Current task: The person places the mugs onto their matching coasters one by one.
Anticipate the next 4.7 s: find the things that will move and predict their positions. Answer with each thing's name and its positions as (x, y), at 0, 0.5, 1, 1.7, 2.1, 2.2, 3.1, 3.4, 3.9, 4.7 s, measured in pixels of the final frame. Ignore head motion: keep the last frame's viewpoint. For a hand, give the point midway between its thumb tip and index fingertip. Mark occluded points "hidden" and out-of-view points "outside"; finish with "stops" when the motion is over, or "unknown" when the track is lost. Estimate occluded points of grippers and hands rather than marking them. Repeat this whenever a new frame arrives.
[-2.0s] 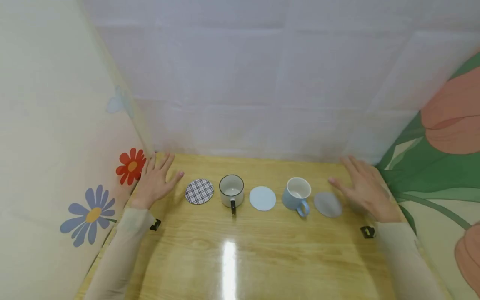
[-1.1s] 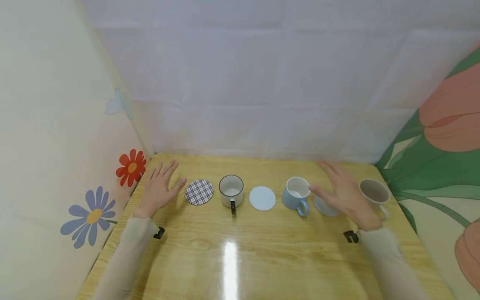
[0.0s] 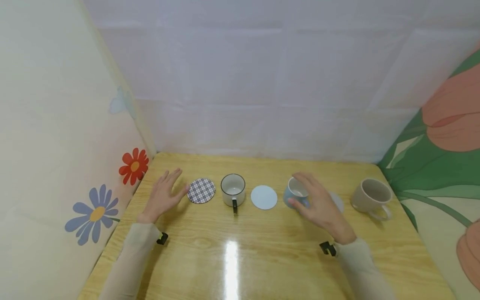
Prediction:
left hand: (187, 180) (191, 185) (193, 189) (196, 194) stops
right hand: (295, 188) (284, 195) (277, 198) (270, 201) (265, 203) (264, 203) (253, 207) (250, 209) (247, 210) (237, 212)

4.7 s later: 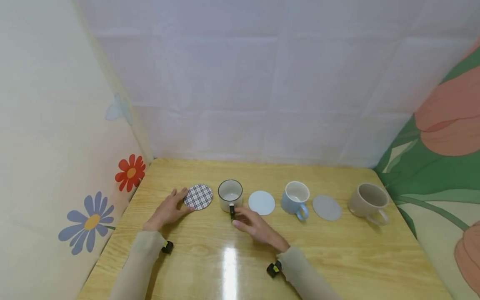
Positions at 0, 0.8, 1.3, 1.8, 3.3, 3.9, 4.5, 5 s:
white mug with black rim and handle: (230, 195) (230, 195) (231, 195) (231, 195) (228, 191) (226, 188) (220, 187) (216, 185)
right hand: (234, 218) (230, 222) (231, 219) (232, 218) (231, 212) (228, 209) (224, 209) (221, 208)

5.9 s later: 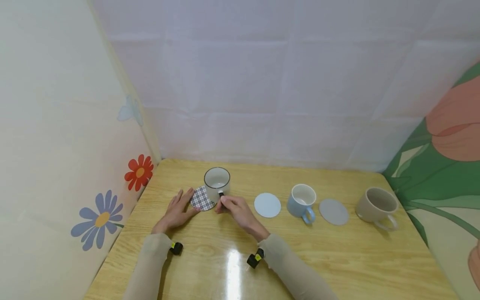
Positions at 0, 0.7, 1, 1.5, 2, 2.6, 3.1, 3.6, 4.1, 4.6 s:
white mug with black rim and handle: (217, 183) (214, 182) (212, 182) (211, 182) (208, 183) (206, 184) (205, 185) (203, 187) stops
right hand: (222, 205) (218, 203) (216, 202) (215, 201) (212, 202) (209, 204) (208, 205) (208, 206) stops

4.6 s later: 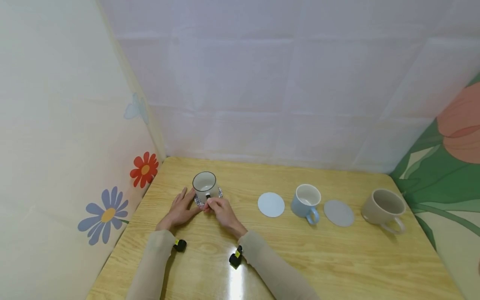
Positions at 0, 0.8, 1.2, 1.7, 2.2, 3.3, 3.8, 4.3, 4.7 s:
left hand: (203, 198) (203, 197) (202, 198) (199, 200) (195, 200) (192, 194) (196, 193) (200, 193) (205, 191)
right hand: (208, 206) (207, 206) (208, 206) (209, 207) (216, 206) (236, 205) (244, 203) (250, 203) (257, 202)

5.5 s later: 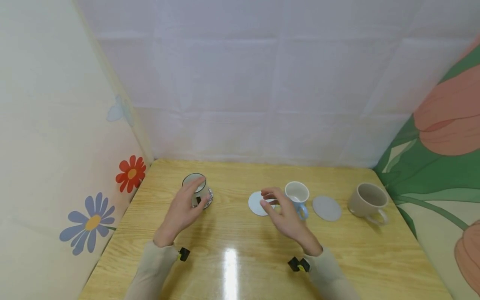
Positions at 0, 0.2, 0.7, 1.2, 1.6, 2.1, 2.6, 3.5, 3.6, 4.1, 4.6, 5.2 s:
left hand: (211, 189) (216, 188) (229, 184) (236, 184) (238, 183) (243, 187) (248, 188) (254, 190) (254, 191) (255, 195) (257, 197) (257, 201)
right hand: (264, 198) (268, 197) (272, 191) (282, 189) (290, 190) (297, 192) (306, 193) (316, 196) (316, 197) (313, 204) (312, 208) (309, 209)

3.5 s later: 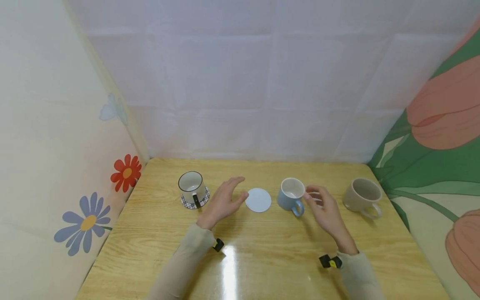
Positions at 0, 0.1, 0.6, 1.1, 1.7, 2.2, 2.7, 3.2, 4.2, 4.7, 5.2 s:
left hand: (250, 187) (251, 188) (252, 192) (254, 194) (254, 198) stops
right hand: (311, 192) (311, 193) (309, 199) (308, 204) (305, 205) (302, 209) (299, 209) (302, 209) stops

